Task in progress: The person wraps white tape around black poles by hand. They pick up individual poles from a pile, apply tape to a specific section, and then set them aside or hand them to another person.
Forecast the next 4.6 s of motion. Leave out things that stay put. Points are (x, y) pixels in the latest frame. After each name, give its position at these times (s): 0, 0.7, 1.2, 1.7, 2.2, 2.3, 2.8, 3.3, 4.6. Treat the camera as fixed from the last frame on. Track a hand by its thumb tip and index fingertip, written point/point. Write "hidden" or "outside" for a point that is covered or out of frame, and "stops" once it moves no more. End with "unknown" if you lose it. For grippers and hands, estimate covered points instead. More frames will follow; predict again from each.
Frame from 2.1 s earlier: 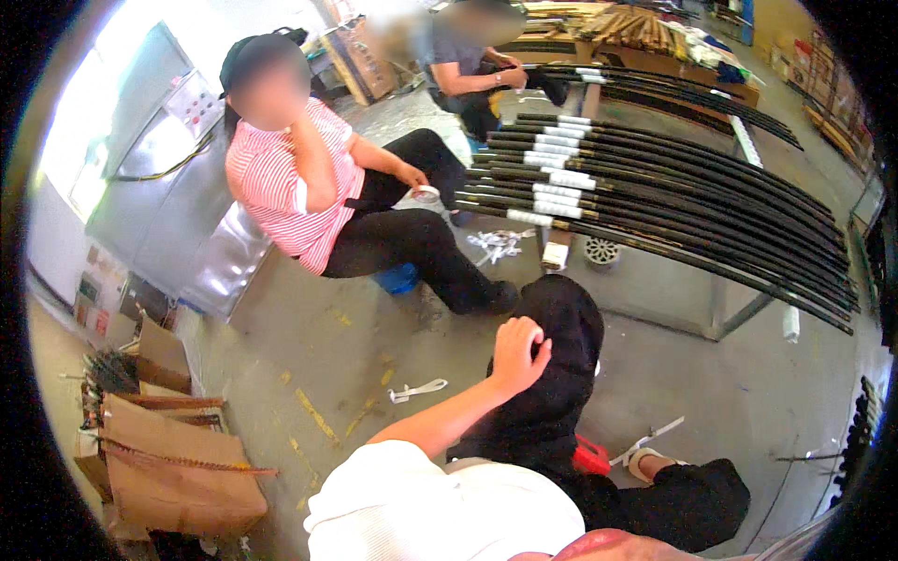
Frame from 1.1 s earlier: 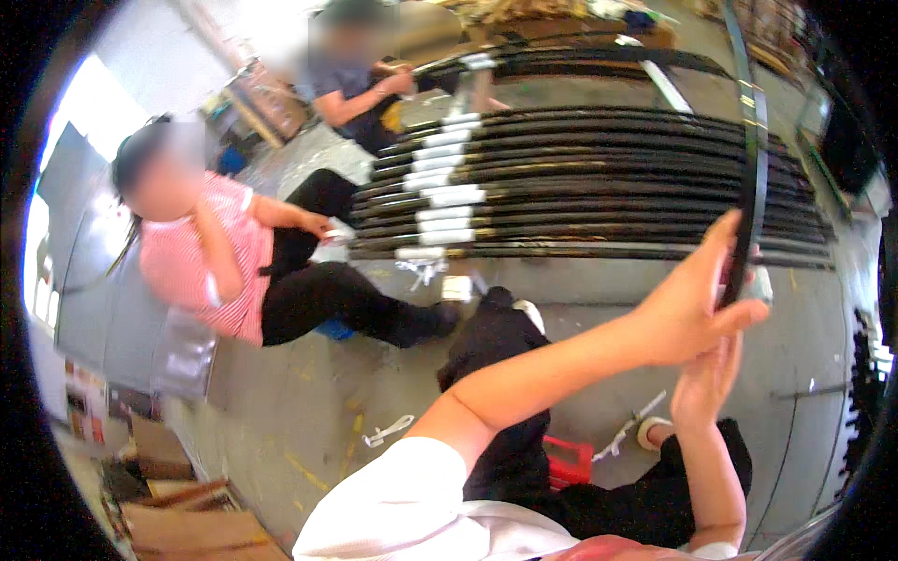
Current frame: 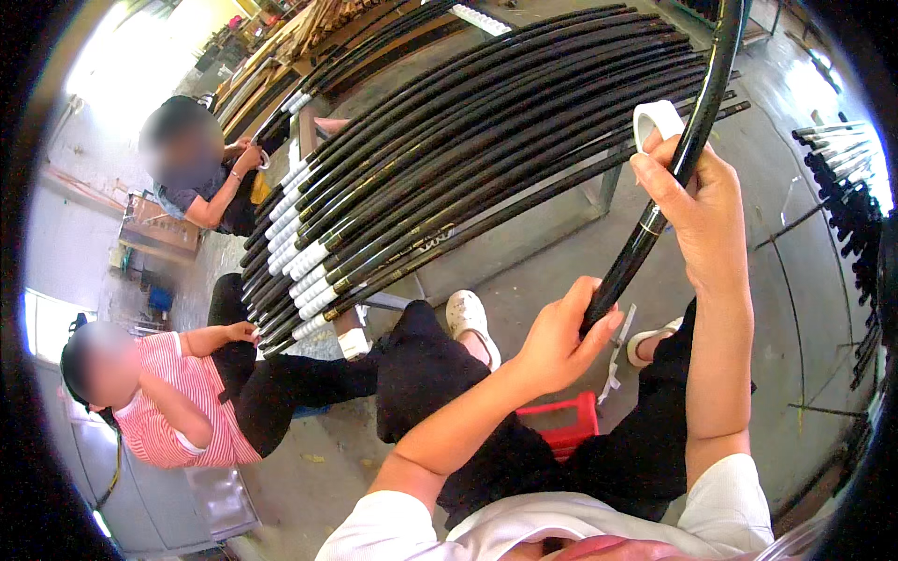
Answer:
white tape roll: (657, 126) (550, 218) (532, 236) (563, 231) (576, 222) (570, 227) (574, 222) (590, 228) (587, 229)
black pole with gold markings: (688, 154) (491, 140) (472, 139) (513, 140) (546, 162) (556, 162) (588, 165) (597, 179) (596, 177)
left hand: (615, 311)/(609, 295) (538, 237)/(506, 185) (534, 238)/(520, 217) (552, 239)/(538, 214) (552, 247)/(522, 184) (560, 255)/(528, 190) (569, 270)/(562, 218) (576, 272)/(569, 213) (568, 278)/(562, 215)
right hand: (630, 167)/(649, 172) (584, 244)/(554, 155) (550, 245)/(533, 179) (571, 245)/(579, 237) (590, 230)/(595, 228) (585, 232)/(588, 229) (584, 220)/(592, 226) (588, 218)/(606, 239) (591, 225)/(607, 241)

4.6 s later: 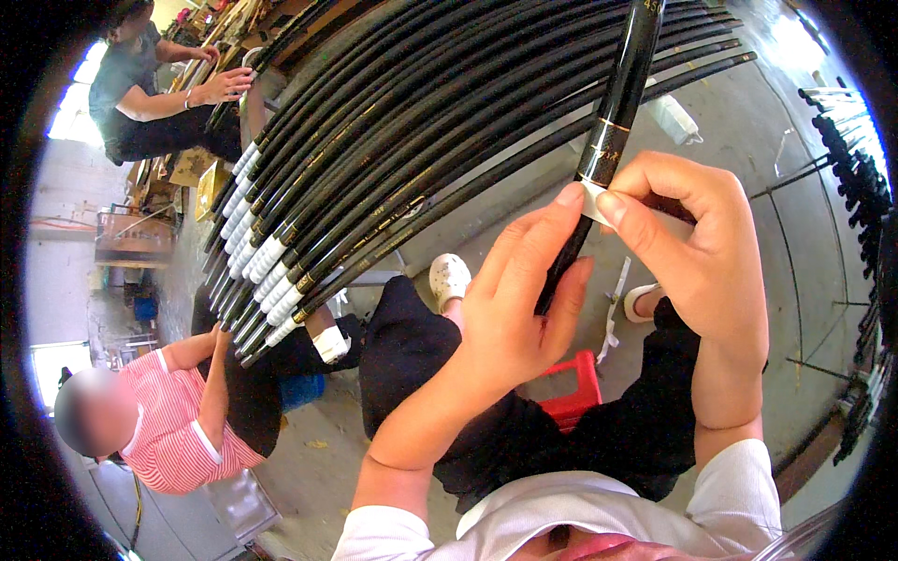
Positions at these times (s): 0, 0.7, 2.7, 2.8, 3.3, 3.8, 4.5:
white tape roll: (603, 206) (630, 208) (653, 229) (645, 228) (646, 235) (641, 239) (639, 244)
black pole with gold markings: (610, 133) (591, 141) (550, 151) (554, 150) (566, 152) (562, 150) (593, 150)
left hand: (576, 263)/(569, 188) (580, 275)/(533, 176) (560, 271)/(545, 234) (555, 266)/(555, 221) (572, 277)/(556, 237) (581, 282)/(541, 240) (576, 296)/(543, 248)
right hand: (611, 202)/(629, 219) (620, 204)/(629, 207) (638, 214)/(672, 229) (629, 208)/(661, 226) (629, 220)/(662, 236) (619, 230)/(661, 239) (618, 219)/(657, 237)

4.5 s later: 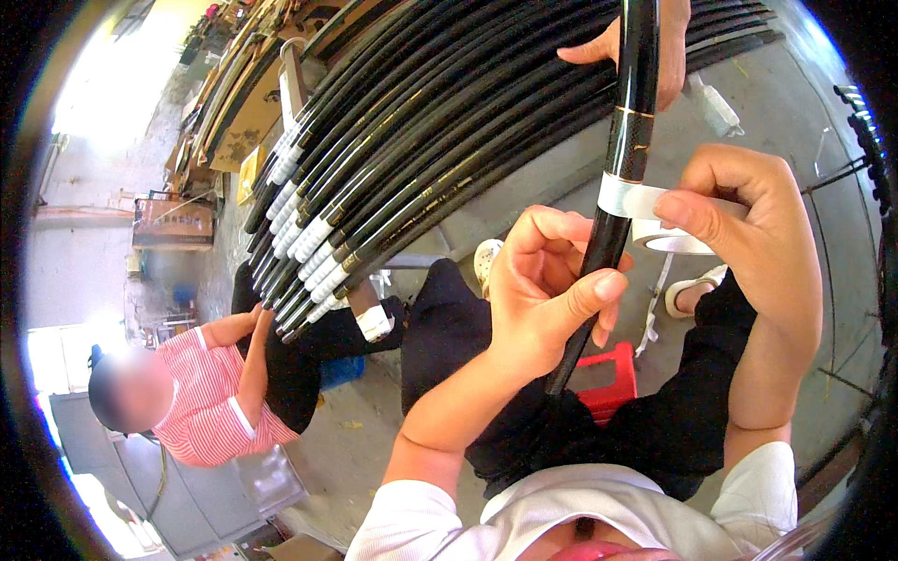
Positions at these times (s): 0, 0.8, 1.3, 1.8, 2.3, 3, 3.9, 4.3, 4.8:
white tape roll: (676, 231) (722, 241) (759, 257) (752, 217) (755, 209) (746, 229) (756, 336) (749, 404) (782, 391)
black pole with gold markings: (631, 137) (789, 152) (842, 183) hidden hidden hidden outside hidden (840, 298)
left hand: (615, 281)/(584, 233) (677, 295)/(675, 250) (733, 314)/(720, 241) (751, 262)/(742, 220) (763, 260)/(752, 220) (735, 298)/(729, 253) (616, 362)/(565, 335) (679, 396)/(633, 379) (746, 448)/(730, 400)
right hand: (656, 206)/(693, 226) (744, 198)/(721, 164) (779, 212)/(761, 190) (779, 214)/(767, 208) (785, 209)/(773, 200) (770, 286)/(763, 257) (657, 384)/(646, 335) (753, 422)/(734, 343) (801, 380)/(798, 327)

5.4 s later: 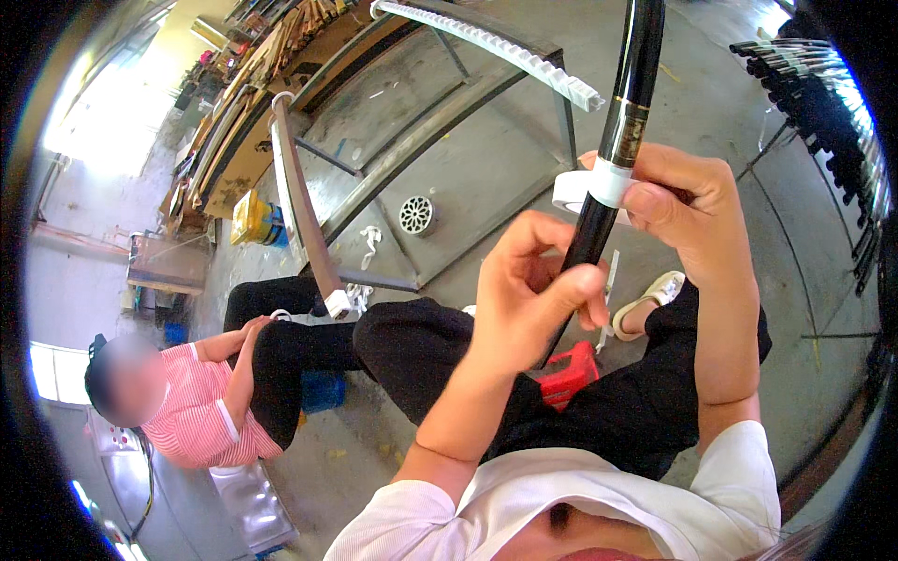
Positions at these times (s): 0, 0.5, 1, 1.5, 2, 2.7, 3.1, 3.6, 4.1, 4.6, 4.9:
white tape roll: (584, 194) (588, 195) (578, 191) (575, 181) (564, 194) (567, 202) (568, 195) (564, 199) (561, 213) (571, 223) (569, 237)
black pole with gold markings: (627, 123) (620, 114) (629, 102) (608, 87) (622, 87) (615, 88) (611, 80) (624, 75) (605, 77) (584, 85) (614, 98)
left hand: (601, 266)/(576, 240) (586, 247)/(589, 241) (565, 248)/(582, 233) (578, 256)/(568, 225) (552, 264)/(583, 248) (555, 261)/(587, 253) (570, 271)/(570, 252) (570, 269)/(550, 249) (567, 276)/(574, 260) (571, 268)/(537, 259) (528, 278)/(592, 286)
right hand: (616, 193)/(604, 171) (614, 182)/(601, 164) (613, 186)/(599, 169) (599, 178)/(593, 158) (595, 202)/(587, 178) (591, 199)/(577, 173) (592, 202)/(581, 169) (592, 212)/(581, 172) (585, 216)/(575, 184) (572, 244)/(562, 201) (570, 275)/(552, 228)

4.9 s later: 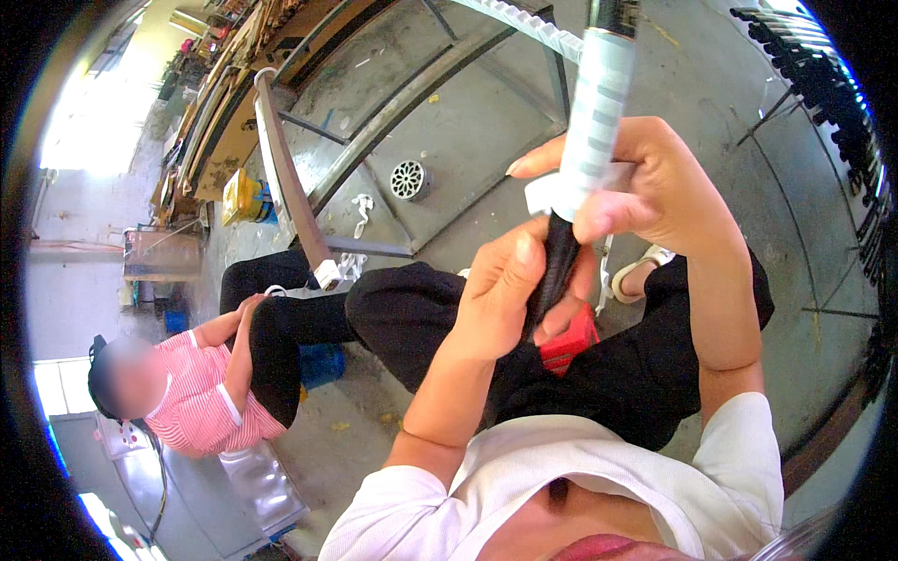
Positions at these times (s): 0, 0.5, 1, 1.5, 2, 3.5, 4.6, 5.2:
white tape roll: (564, 192) (594, 152) (513, 198) (689, 199) (816, 281) (823, 375) hidden hidden
black pole with gold markings: (609, 42) (539, 46) (567, 52) (666, 4) (867, 176) hidden hidden hidden
left hand: (519, 238)/(590, 247) (521, 249)/(523, 225) (490, 228)/(582, 230) (638, 291)/(648, 259) (690, 362)/(706, 341) (862, 188)/(864, 232) unknown
right hand: (566, 233)/(545, 183) (588, 132)/(592, 141) (563, 195)/(525, 182) (652, 204)/(661, 170) (810, 286)/(815, 287) (814, 395)/(817, 391) unknown

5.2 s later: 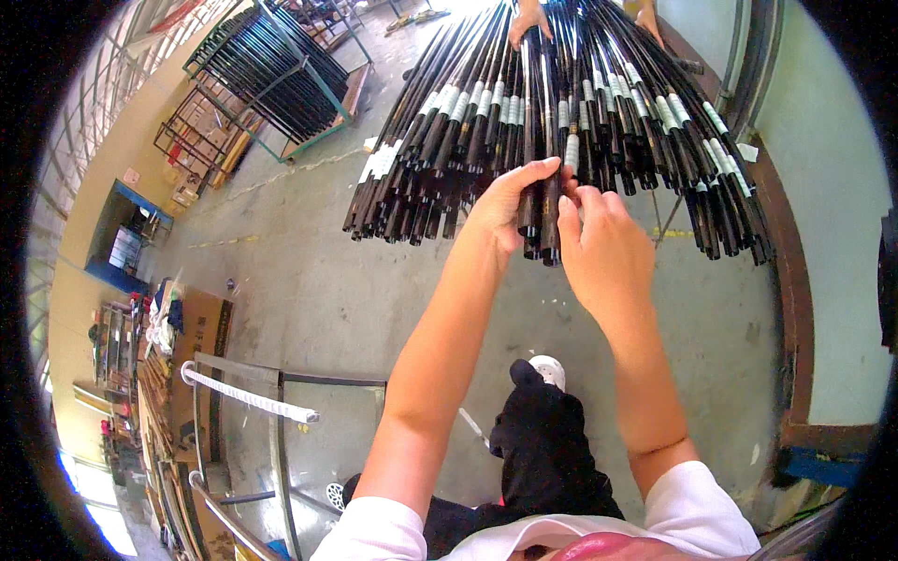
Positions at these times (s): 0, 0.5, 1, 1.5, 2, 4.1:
white tape roll: (621, 191) (598, 277) (559, 356) (555, 359) (561, 312) outside
bunch of black poles: (539, 140) (515, 163) (506, 149) (526, 155) (525, 157) hidden
left hand: (552, 162)/(561, 172) (522, 240)/(519, 227) (530, 219)/(515, 205) (545, 225)/(512, 198) (543, 226)/(519, 208) outside
right hand: (568, 204)/(582, 202) (581, 271)/(595, 253) (544, 356)/(552, 339) (545, 354)/(553, 342) (543, 286)/(538, 275) outside/(355, 552)

